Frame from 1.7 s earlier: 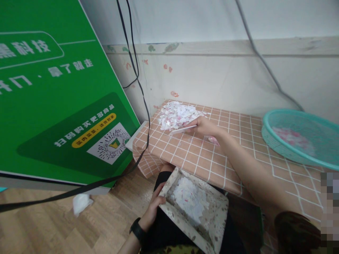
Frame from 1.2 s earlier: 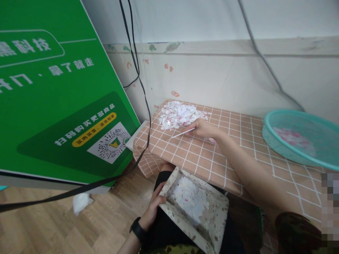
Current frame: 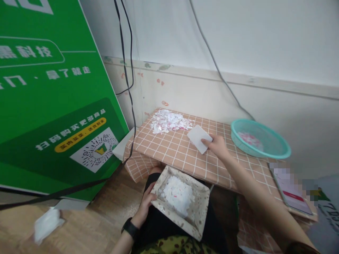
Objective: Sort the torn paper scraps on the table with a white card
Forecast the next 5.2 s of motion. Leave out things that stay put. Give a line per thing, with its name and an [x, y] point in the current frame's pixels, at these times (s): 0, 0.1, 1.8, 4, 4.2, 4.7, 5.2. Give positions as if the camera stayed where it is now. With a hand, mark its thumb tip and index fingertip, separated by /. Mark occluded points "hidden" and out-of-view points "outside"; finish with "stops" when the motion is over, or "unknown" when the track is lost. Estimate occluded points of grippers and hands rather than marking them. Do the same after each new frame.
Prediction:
white card: [200, 138] [205, 136] [203, 133] [211, 134] [208, 135] [207, 135] [188, 129]
right hand: [204, 140]/[202, 139] [209, 138]/[207, 137] [210, 137]/[207, 135] [212, 136]/[212, 136] [210, 136]/[211, 136] [208, 136]/[208, 136] [190, 130]/[189, 130]

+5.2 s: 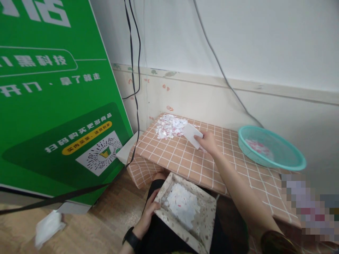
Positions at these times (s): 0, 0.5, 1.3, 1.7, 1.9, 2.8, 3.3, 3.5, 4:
white card: [193, 135] [188, 129] [189, 131] [189, 134] [191, 138] [194, 143] [188, 142] [189, 139] [185, 144]
right hand: [196, 136]/[195, 136] [193, 129]/[191, 129] [193, 131]/[192, 131] [194, 134]/[191, 134] [196, 137]/[193, 137] [198, 141]/[194, 141] [193, 141]/[190, 140] [193, 138]/[190, 138] [190, 143]/[186, 142]

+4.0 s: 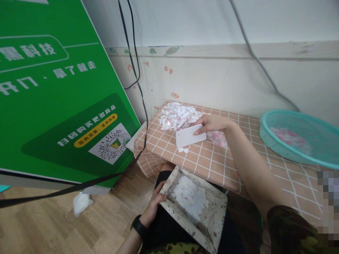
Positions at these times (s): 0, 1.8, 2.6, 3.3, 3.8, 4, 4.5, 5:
white card: [191, 136] [198, 155] [193, 158] [192, 160] [190, 166] [194, 158] [200, 142] [194, 140]
square cloth-lined wicker basket: [193, 207] [177, 186] stops
left hand: [164, 197]/[169, 181] [153, 172]/[156, 167] [153, 184]/[155, 181] [153, 178]/[156, 176] [153, 177]/[155, 175] [152, 178]/[156, 175] stops
right hand: [196, 135]/[192, 134] [204, 161]/[200, 157] [202, 164]/[196, 160] [201, 166]/[195, 163] [199, 172]/[193, 170] [204, 162]/[203, 165] [208, 143]/[210, 146] [202, 139]/[206, 143]

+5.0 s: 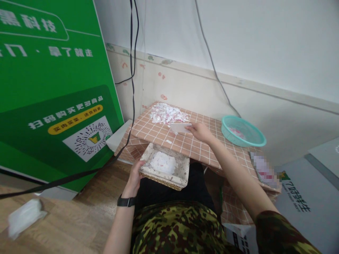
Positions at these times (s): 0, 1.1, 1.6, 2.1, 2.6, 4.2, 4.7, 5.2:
white card: [181, 128] [186, 142] [175, 143] [180, 127] [186, 123] [192, 126] [190, 127] [188, 128]
small white paper scrap: [176, 133] [175, 142] [174, 142] stops
right hand: [187, 127]/[189, 131] [192, 145]/[190, 147] [182, 146]/[180, 150] [185, 130]/[186, 135] [189, 123]/[192, 127] [196, 124]/[204, 129] unknown

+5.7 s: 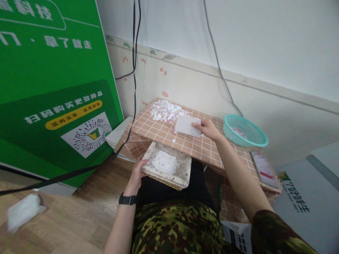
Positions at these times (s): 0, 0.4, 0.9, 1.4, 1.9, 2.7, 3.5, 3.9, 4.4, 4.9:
white card: [188, 126] [187, 126] [186, 129] [181, 127] [187, 129] [185, 129] [182, 130] stops
right hand: [193, 124]/[197, 130] [193, 124]/[197, 132] [190, 126]/[192, 132] [185, 126]/[193, 132] [191, 127]/[194, 131] [190, 126]/[191, 130] [186, 127]/[187, 130] [183, 127]/[184, 130] [184, 127]/[186, 131] [184, 127]/[186, 132]

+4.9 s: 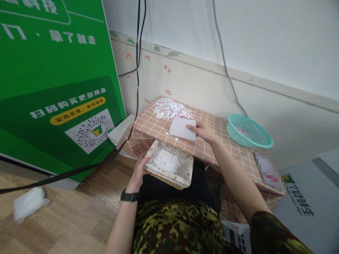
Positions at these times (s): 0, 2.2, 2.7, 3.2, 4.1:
white card: [183, 128] [183, 124] [187, 126] [191, 128] [191, 130]
right hand: [187, 125]/[189, 131] [188, 122]/[196, 129] [193, 125]/[201, 130] [194, 126]/[203, 131] [194, 128]/[203, 134]

